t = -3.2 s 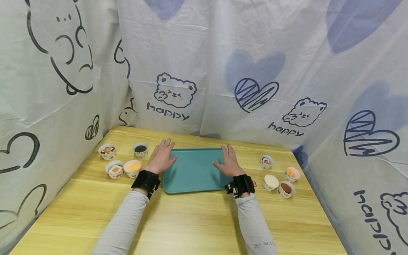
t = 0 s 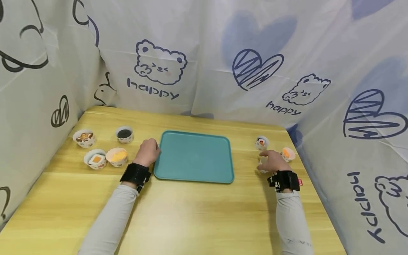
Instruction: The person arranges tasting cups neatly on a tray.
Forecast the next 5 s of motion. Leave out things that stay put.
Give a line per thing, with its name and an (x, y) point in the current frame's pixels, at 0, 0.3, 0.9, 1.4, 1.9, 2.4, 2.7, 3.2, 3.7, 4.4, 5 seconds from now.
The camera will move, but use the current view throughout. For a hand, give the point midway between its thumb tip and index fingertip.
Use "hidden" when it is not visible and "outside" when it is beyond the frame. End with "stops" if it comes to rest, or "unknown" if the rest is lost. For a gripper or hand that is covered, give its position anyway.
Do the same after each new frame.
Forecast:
paper cup with cream-white food: (263, 164) (263, 164) (237, 146) (196, 135) (176, 137) stops
right hand: (256, 162) (256, 165) (231, 145) (189, 135) (169, 137) (180, 133) (197, 132) (216, 136) (229, 138) (240, 138) (256, 138)

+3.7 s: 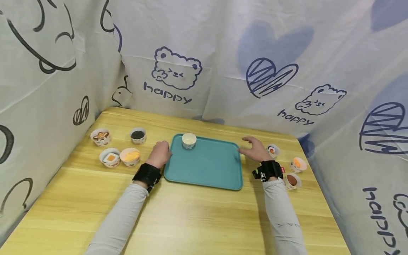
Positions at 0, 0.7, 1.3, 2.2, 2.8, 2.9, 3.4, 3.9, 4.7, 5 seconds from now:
paper cup with red and white food: (272, 151) (272, 151) (272, 151) (270, 152) (263, 151) (261, 150) (253, 145) (241, 140) (224, 139) (218, 139)
right hand: (239, 144) (251, 144) (266, 145) (265, 152) (258, 150) (257, 149) (248, 144) (236, 139) (219, 137) (212, 138)

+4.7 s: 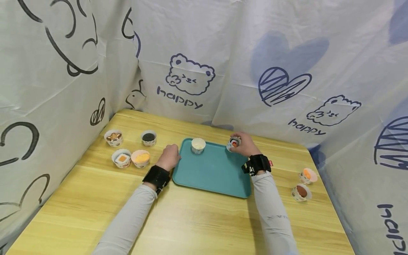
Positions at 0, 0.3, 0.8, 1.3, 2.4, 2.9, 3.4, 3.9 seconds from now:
paper cup with red and white food: (234, 145) (227, 145) (216, 145) (212, 147) stops
right hand: (229, 143) (222, 143) (210, 145) (206, 146) (226, 148) (248, 156) (263, 163) (276, 170)

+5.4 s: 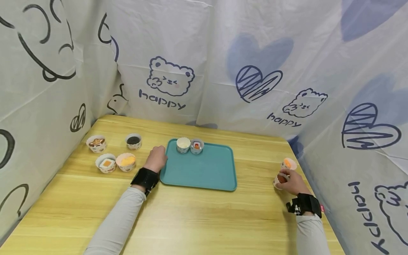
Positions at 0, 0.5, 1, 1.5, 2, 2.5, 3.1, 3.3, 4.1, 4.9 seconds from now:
paper cup with brown food: (281, 181) (277, 176) (270, 170) (263, 165) (252, 160) (243, 156) (230, 153) (226, 152) (215, 150) (210, 148)
right hand: (277, 179) (273, 174) (266, 169) (258, 163) (248, 158) (239, 154) (226, 151) (222, 150) (210, 148) (205, 146)

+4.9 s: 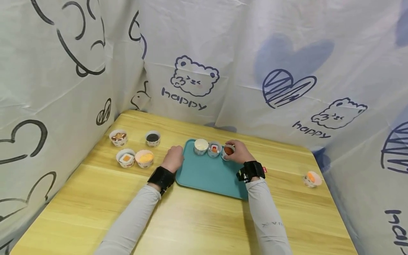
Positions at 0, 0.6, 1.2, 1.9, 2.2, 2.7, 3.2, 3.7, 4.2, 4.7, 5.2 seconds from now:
right hand: (223, 150) (223, 150) (243, 154) (268, 164) (276, 166) (287, 170) (299, 172) (304, 174) (303, 176) (304, 179) (300, 177)

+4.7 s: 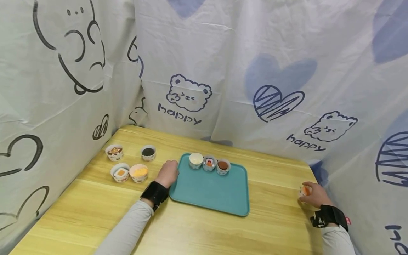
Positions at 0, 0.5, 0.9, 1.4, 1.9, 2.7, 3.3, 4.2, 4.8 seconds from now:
pink paper cup with orange food: (306, 191) (300, 191) (293, 186) (277, 174) (259, 166) (240, 167) (235, 167) stops
left hand: (176, 171) (176, 171) (176, 171) (175, 170) (175, 170) (175, 169) (176, 169) (174, 170) (165, 158)
right hand: (300, 191) (297, 189) (289, 185) (272, 173) (254, 165) (235, 165) (230, 166) (247, 183) (245, 188)

